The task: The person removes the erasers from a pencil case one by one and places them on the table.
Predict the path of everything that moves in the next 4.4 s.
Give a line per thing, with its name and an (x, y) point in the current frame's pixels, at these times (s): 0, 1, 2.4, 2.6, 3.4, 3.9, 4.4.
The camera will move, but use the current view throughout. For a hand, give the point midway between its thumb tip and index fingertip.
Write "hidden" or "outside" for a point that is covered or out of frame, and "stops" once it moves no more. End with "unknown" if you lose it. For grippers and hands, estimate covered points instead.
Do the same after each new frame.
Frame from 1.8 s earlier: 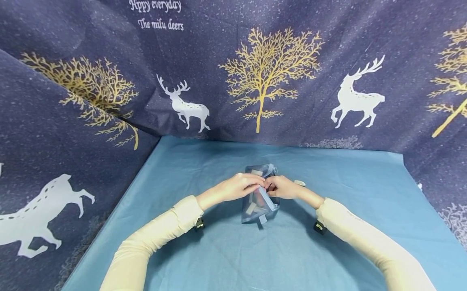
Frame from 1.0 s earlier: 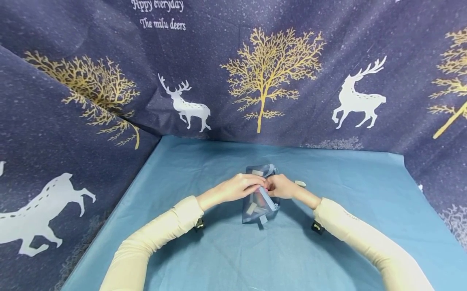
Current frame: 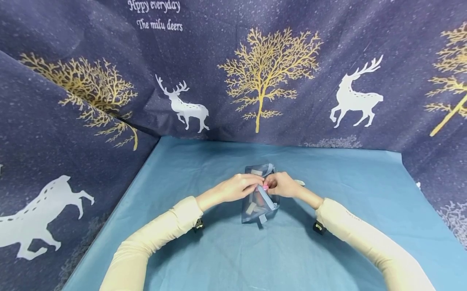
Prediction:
pink eraser: (266, 188) (267, 186) (272, 186) (273, 186) (277, 185) (279, 185) (284, 182)
right hand: (266, 190) (269, 189) (276, 187) (277, 187) (281, 188) (283, 187) (288, 184)

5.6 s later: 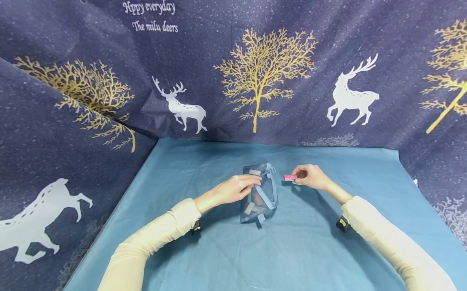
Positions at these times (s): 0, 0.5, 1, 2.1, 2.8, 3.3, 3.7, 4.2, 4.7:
pink eraser: (290, 178) (295, 175) (301, 175) hidden (301, 176) stops
left hand: (256, 186) (255, 186) (255, 186) (255, 186) (256, 186) (256, 186) (251, 183) (250, 184) (247, 179)
right hand: (293, 180) (299, 177) (304, 178) (273, 179) (266, 188) (262, 196) (261, 196) stops

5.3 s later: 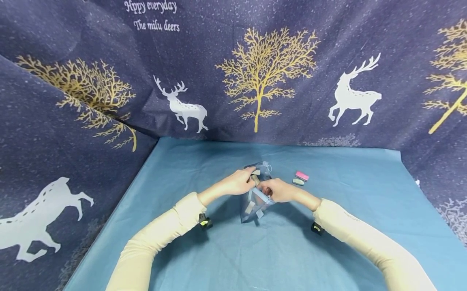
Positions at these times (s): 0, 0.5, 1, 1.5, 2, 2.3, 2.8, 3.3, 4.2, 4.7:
orange and green eraser: hidden hidden (263, 190) (264, 190) (267, 189) (269, 189) (274, 190) (280, 190) (285, 196) (288, 199)
right hand: (263, 195) (265, 195) (265, 194) (265, 193) (267, 191) (269, 191) (274, 191) (280, 191) (286, 196) (288, 199)

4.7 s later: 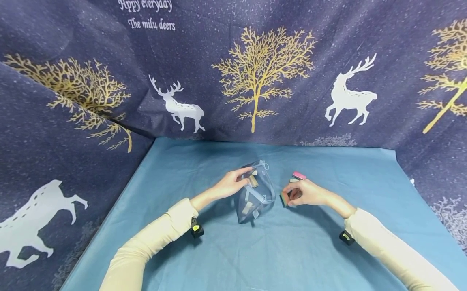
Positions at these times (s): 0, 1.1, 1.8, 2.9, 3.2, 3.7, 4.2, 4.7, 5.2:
right hand: (285, 199) (284, 186) (277, 184) (270, 185) (267, 186) (264, 188) (259, 189) (258, 194) (256, 199)

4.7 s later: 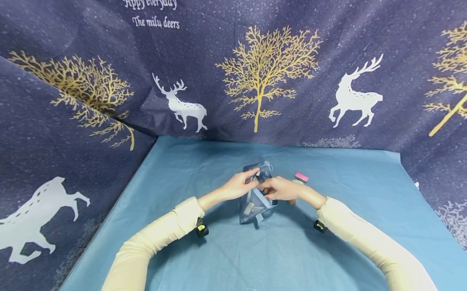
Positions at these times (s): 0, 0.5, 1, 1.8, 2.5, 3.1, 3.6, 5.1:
white eraser: hidden hidden hidden (259, 208) (260, 206) (263, 201) (267, 197) (274, 193)
right hand: (260, 194) (258, 200) (262, 206) (264, 207) (269, 204) (266, 202) (267, 199) (276, 196)

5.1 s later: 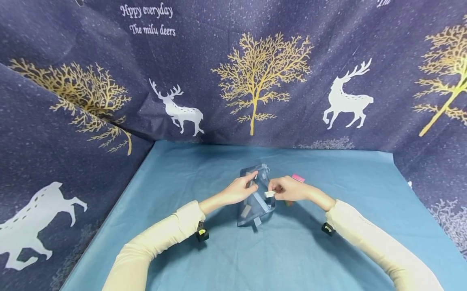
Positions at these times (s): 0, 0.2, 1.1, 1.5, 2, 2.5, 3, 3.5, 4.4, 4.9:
white eraser: (270, 194) (271, 193) (280, 191) (283, 192) (286, 193) (291, 196) (295, 198) (297, 204) stops
right hand: (272, 197) (274, 197) (281, 195) (284, 195) (289, 197) (295, 198) (299, 200) (302, 205) (297, 203) (283, 193)

